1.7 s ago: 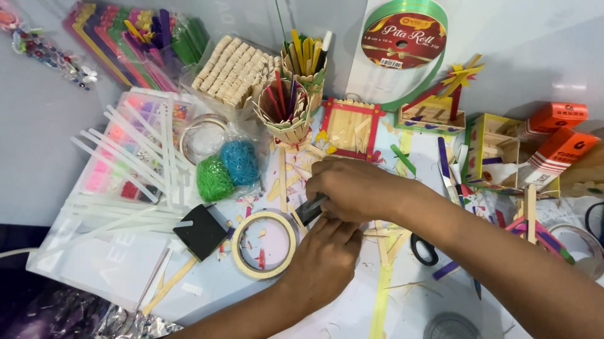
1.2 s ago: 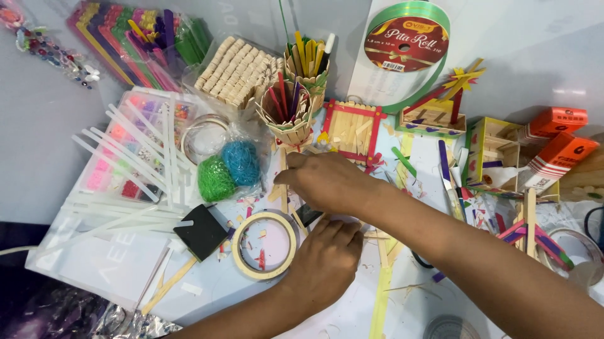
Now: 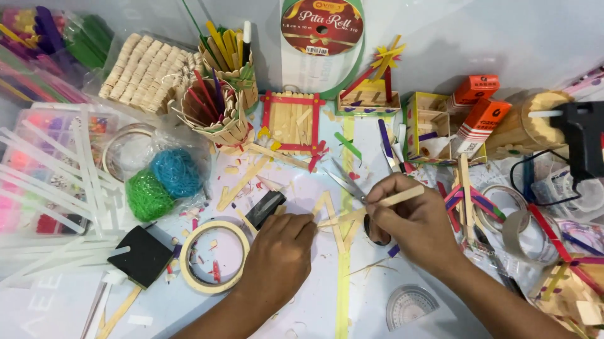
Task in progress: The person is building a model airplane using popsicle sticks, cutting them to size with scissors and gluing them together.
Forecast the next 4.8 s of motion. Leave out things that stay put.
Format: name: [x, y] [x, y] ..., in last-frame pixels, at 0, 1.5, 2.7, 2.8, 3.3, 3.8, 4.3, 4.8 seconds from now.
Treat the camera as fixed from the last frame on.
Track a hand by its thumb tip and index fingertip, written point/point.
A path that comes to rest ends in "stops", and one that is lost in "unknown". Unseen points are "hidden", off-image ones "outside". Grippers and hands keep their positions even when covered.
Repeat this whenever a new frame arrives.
pale wooden popsicle stick: [389, 201] [372, 212] [377, 158] [374, 156] [367, 150] stops
right hand: [367, 208]/[369, 208] [362, 215]/[358, 214] [384, 161]/[387, 138] [383, 161]/[382, 143] [371, 179]/[369, 169] [352, 221]/[350, 213] stops

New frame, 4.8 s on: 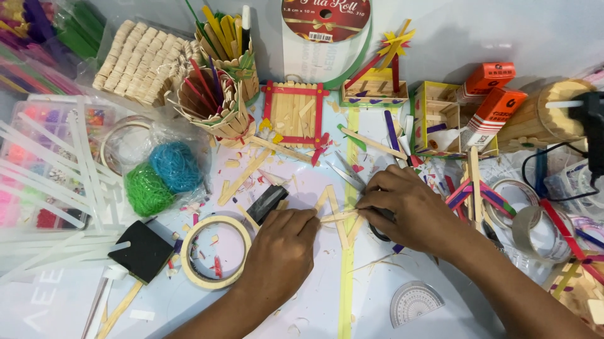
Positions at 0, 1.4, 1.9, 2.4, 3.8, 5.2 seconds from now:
left hand: [303, 229]/[317, 221] [305, 229]/[318, 221] [308, 228]/[318, 220] [301, 242]/[320, 202] [315, 226]/[316, 225] [303, 236]/[309, 226]
right hand: [359, 215]/[355, 208] [332, 225]/[331, 214] [324, 223]/[327, 223] [322, 221]/[328, 222] [322, 222]/[328, 221] [260, 211]/[262, 204]

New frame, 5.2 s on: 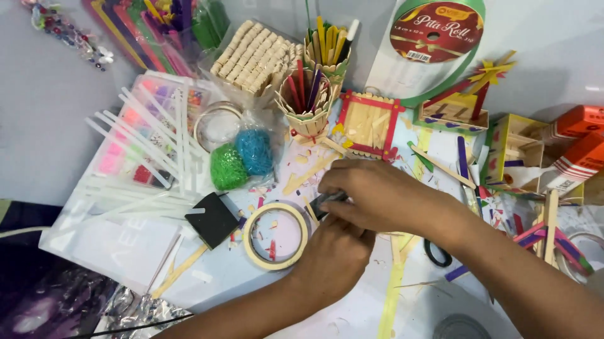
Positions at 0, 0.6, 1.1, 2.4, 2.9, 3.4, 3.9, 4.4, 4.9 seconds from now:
darker tan popsicle stick: [311, 213] [314, 198] [374, 178] [452, 240] [461, 244] [457, 240] [451, 231] stops
thin split wooden stick: hidden [312, 178] [377, 156] [466, 222] [470, 222] [458, 212] [453, 204] stops
right hand: [325, 208]/[327, 202] [308, 172]/[315, 180] [374, 148]/[381, 162] [466, 230]/[458, 228] [476, 234]/[475, 234] [468, 227]/[469, 234] [457, 220]/[460, 223] [458, 219]/[461, 222] [458, 231]/[458, 227]

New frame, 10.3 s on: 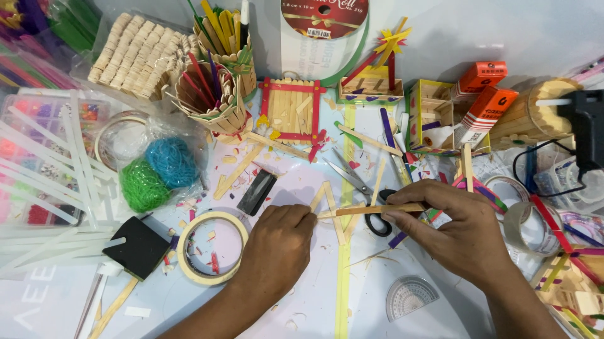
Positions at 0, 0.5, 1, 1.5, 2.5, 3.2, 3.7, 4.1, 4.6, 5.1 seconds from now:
darker tan popsicle stick: [379, 209] [382, 209] [383, 207] [382, 209] [377, 161] [369, 164] stops
thin split wooden stick: [377, 182] [380, 180] [378, 177] [379, 179] [386, 139] [387, 155] stops
left hand: [295, 226]/[307, 229] [295, 227]/[308, 228] [294, 229]/[309, 225] [295, 228]/[309, 225] [294, 230]/[310, 224] [297, 225]/[310, 225] [298, 219]/[304, 223] [296, 219]/[305, 222] [298, 218]/[302, 226] [291, 204]/[290, 199]
right hand: [387, 216]/[389, 205] [392, 216]/[399, 206] [398, 211]/[401, 200] [393, 213]/[399, 205] [387, 168]/[398, 162] [357, 223]/[348, 198] [357, 218]/[350, 204] [354, 215]/[350, 207] [354, 226]/[351, 208] [356, 230]/[357, 223]

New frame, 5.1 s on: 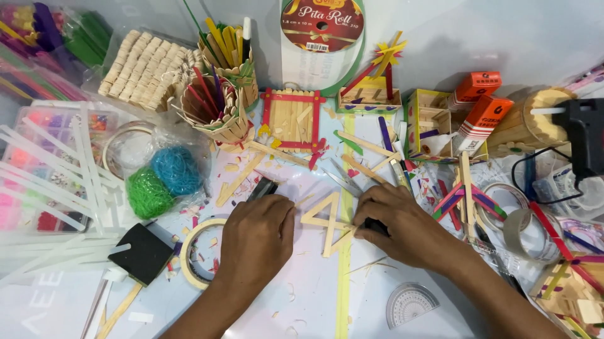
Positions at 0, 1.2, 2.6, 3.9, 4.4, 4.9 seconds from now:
glued crisscross popsicle stick frame: [330, 224] [342, 220] [338, 226] [322, 245] stops
short cut wooden stick piece: [305, 200] [305, 200] [305, 200] [307, 197] [314, 196] [314, 223]
left hand: [291, 211]/[290, 206] [317, 222]/[307, 216] [337, 250]/[332, 216] [291, 221]/[301, 213] [285, 218]/[291, 211] [292, 227]/[308, 214]
right hand: [355, 237]/[357, 230] [372, 233]/[367, 230] [360, 233]/[360, 241] [319, 197]/[312, 186] [335, 198]/[333, 198] [329, 229]/[330, 230]

